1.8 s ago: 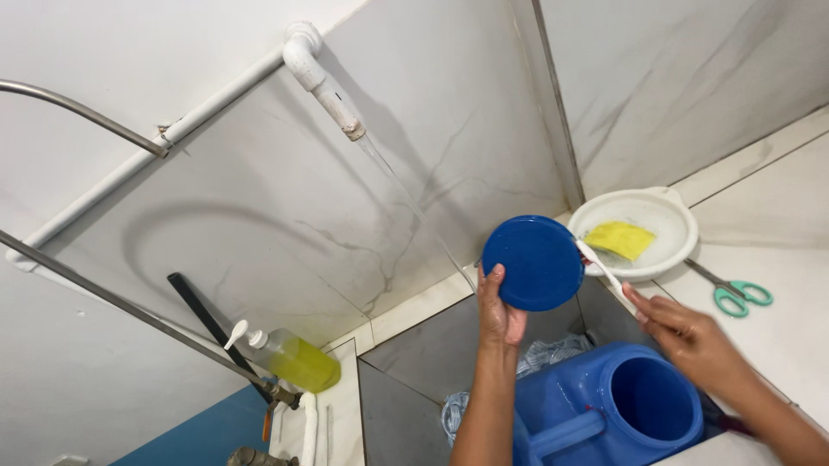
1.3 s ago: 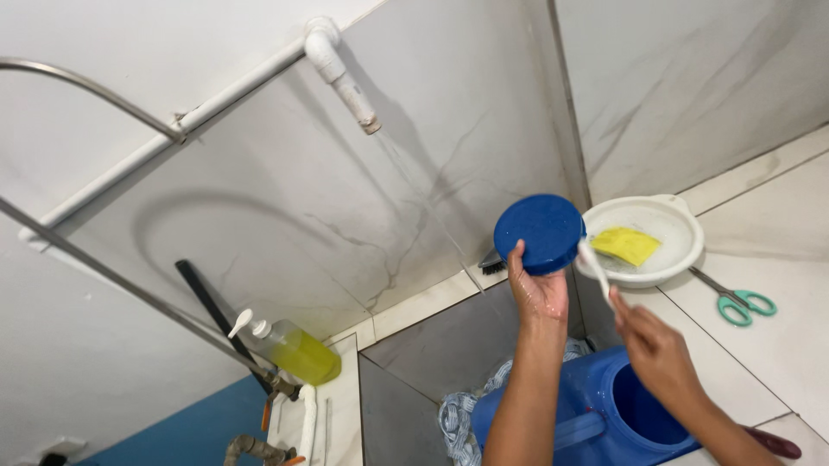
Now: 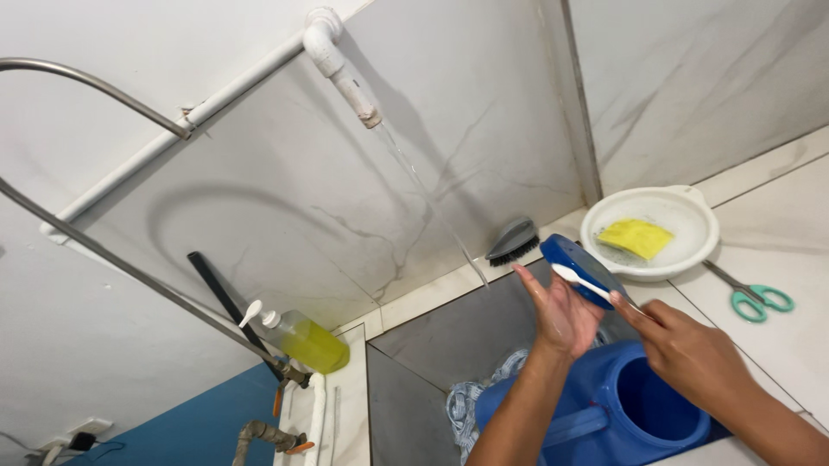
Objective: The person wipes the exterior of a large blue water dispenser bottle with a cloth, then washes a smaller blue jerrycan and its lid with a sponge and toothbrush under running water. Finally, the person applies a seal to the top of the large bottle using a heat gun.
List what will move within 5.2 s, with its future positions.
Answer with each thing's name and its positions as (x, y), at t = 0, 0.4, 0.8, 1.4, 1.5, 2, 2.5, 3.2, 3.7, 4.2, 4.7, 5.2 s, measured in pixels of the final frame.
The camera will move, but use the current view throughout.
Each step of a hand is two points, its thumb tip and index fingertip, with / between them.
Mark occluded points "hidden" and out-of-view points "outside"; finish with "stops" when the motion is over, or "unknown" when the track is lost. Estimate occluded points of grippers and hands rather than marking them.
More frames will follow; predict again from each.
large round blue lid: (583, 271) (581, 267) (622, 276) (670, 327) (660, 321) stops
red and white toothbrush: (600, 293) (617, 315) (682, 332) (768, 351) (766, 350) (785, 356) stops
left hand: (509, 268)/(572, 239) (506, 274)/(571, 240) (504, 265)/(586, 243) (685, 346)/(670, 319) (584, 285)/(595, 291) (511, 281)/(515, 286) (527, 332)/(514, 307) outside unknown
right hand: (649, 338)/(614, 292) (664, 355)/(622, 308) (718, 358)/(694, 332) (796, 377)/(778, 350) (795, 383)/(779, 368) (542, 308)/(531, 309) (577, 354)/(569, 335) outside unknown

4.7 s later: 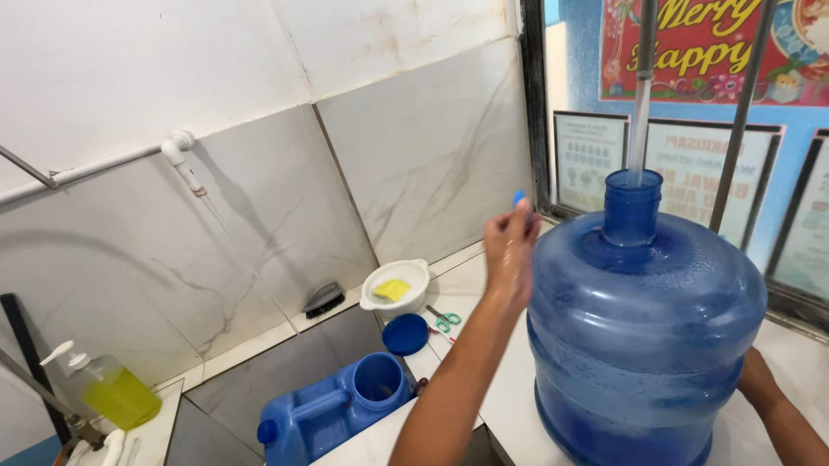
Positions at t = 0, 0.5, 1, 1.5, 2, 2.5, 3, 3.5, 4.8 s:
small blue bottle cap: (521, 201) (575, 176) (581, 174) (580, 174) (572, 178) (570, 194) (567, 190) (572, 193) (577, 183)
blue cloth with black trim: hidden hidden hidden hidden hidden outside (801, 354) outside outside
left hand: (518, 205)/(521, 213) (567, 164)/(574, 152) (564, 162)/(584, 160) (562, 163)/(584, 160) (549, 167)/(578, 168) (547, 185)/(583, 190) (543, 179)/(578, 186) (553, 179)/(579, 193) (555, 171)/(586, 178)
right hand: (690, 331)/(693, 314) (687, 315)/(690, 298) (687, 304)/(690, 289) (686, 298)/(688, 282) (768, 412)/(760, 389) outside (726, 359)/(727, 337) outside (689, 313)/(690, 307)

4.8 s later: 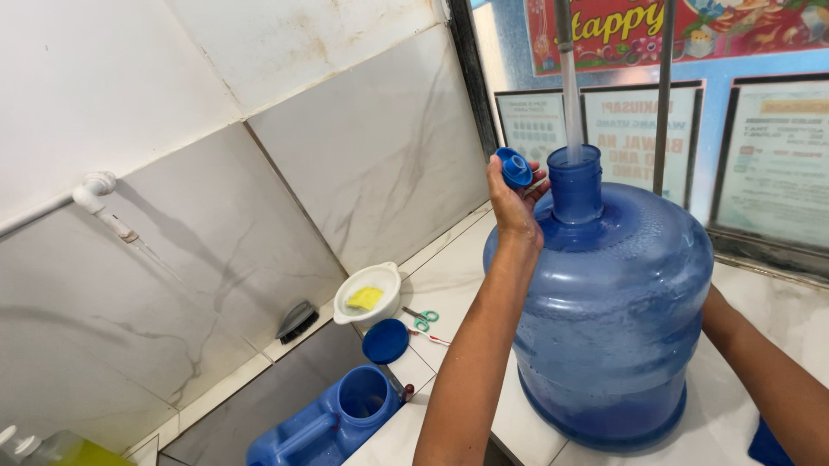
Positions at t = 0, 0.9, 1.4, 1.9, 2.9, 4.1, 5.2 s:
small blue bottle cap: (514, 167) (513, 171) (520, 168) (517, 169) (514, 171) (531, 167) (468, 202)
left hand: (490, 159)/(522, 161) (489, 160)/(523, 158) (495, 157)/(524, 149) (492, 157)/(521, 146) (492, 159)/(520, 151) (507, 153)/(540, 157) (448, 189)/(473, 192)
right hand: (640, 270)/(640, 264) (655, 310)/(662, 284) (653, 297)/(660, 278) (640, 279)/(647, 259) (652, 302)/(661, 269) (690, 296)/(676, 287) unknown

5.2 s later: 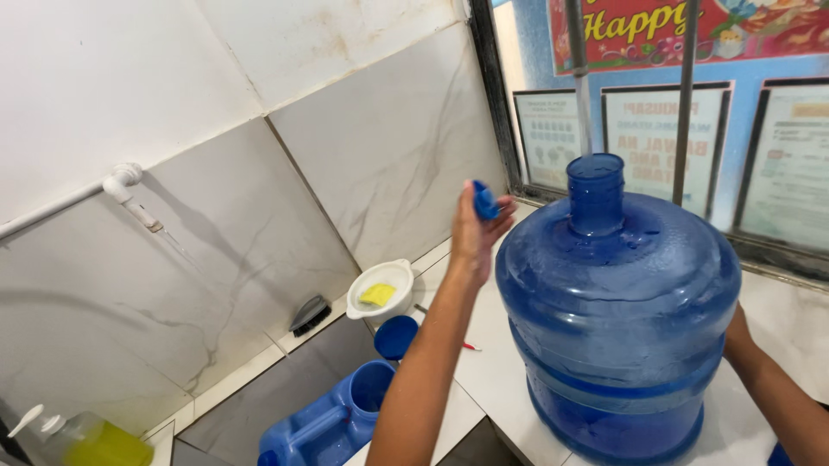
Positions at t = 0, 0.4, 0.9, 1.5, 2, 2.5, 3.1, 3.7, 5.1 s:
small blue bottle cap: (483, 201) (525, 175) (542, 168) (549, 158) (550, 156) (543, 167) (535, 166) (546, 155) hidden
left hand: (464, 187)/(489, 191) (508, 148)/(536, 162) (527, 138)/(552, 150) (533, 129)/(569, 134) (533, 127)/(569, 134) (528, 137)/(557, 149) (523, 137)/(555, 144) (538, 125)/(572, 127) (658, 180)/(653, 181)

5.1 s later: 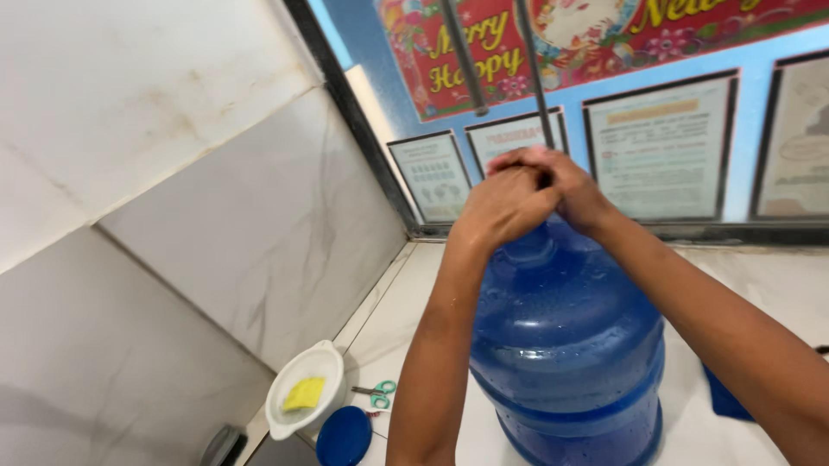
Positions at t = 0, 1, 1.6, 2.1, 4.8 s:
small blue bottle cap: hidden (505, 208) (474, 209) stops
red and black heat gun: hidden hidden outside outside (730, 177)
left hand: (548, 194)/(541, 197) (505, 170)/(524, 179) (791, 258)/(785, 219) outside (454, 184)/(448, 181)
right hand: (533, 156)/(497, 172) (515, 231)/(507, 195) outside outside (753, 312)/(756, 298)

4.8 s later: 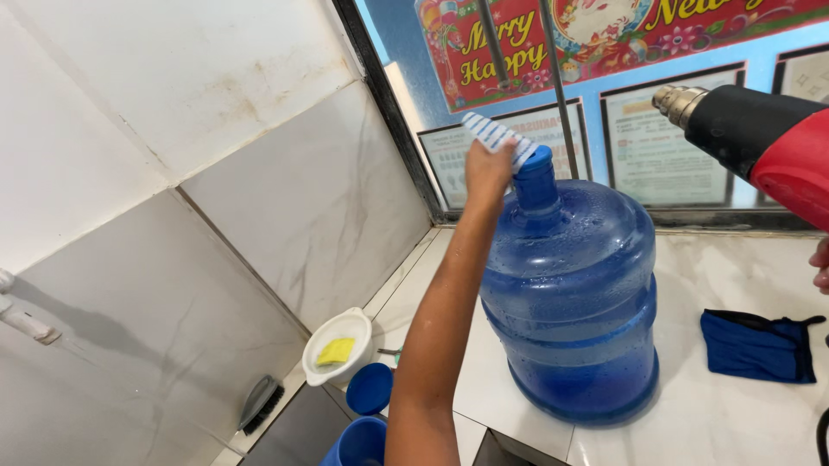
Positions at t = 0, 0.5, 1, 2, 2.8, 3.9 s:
red and black heat gun: (777, 145) (773, 145) (730, 132) (749, 108) (756, 179) (744, 218)
printed plastic shrink seal: (499, 138) (529, 148) (543, 168) (547, 169) (541, 177) (537, 175)
left hand: (511, 142)/(505, 141) (556, 174)/(535, 157) (567, 196)/(519, 174) (559, 200)/(548, 166) (549, 200)/(526, 158) (493, 152)/(509, 157)
right hand: (794, 275)/(798, 264) (810, 240)/(786, 219) (778, 211)/(760, 218) (801, 192)/(808, 173) (800, 247)/(774, 254) (783, 288)/(766, 287)

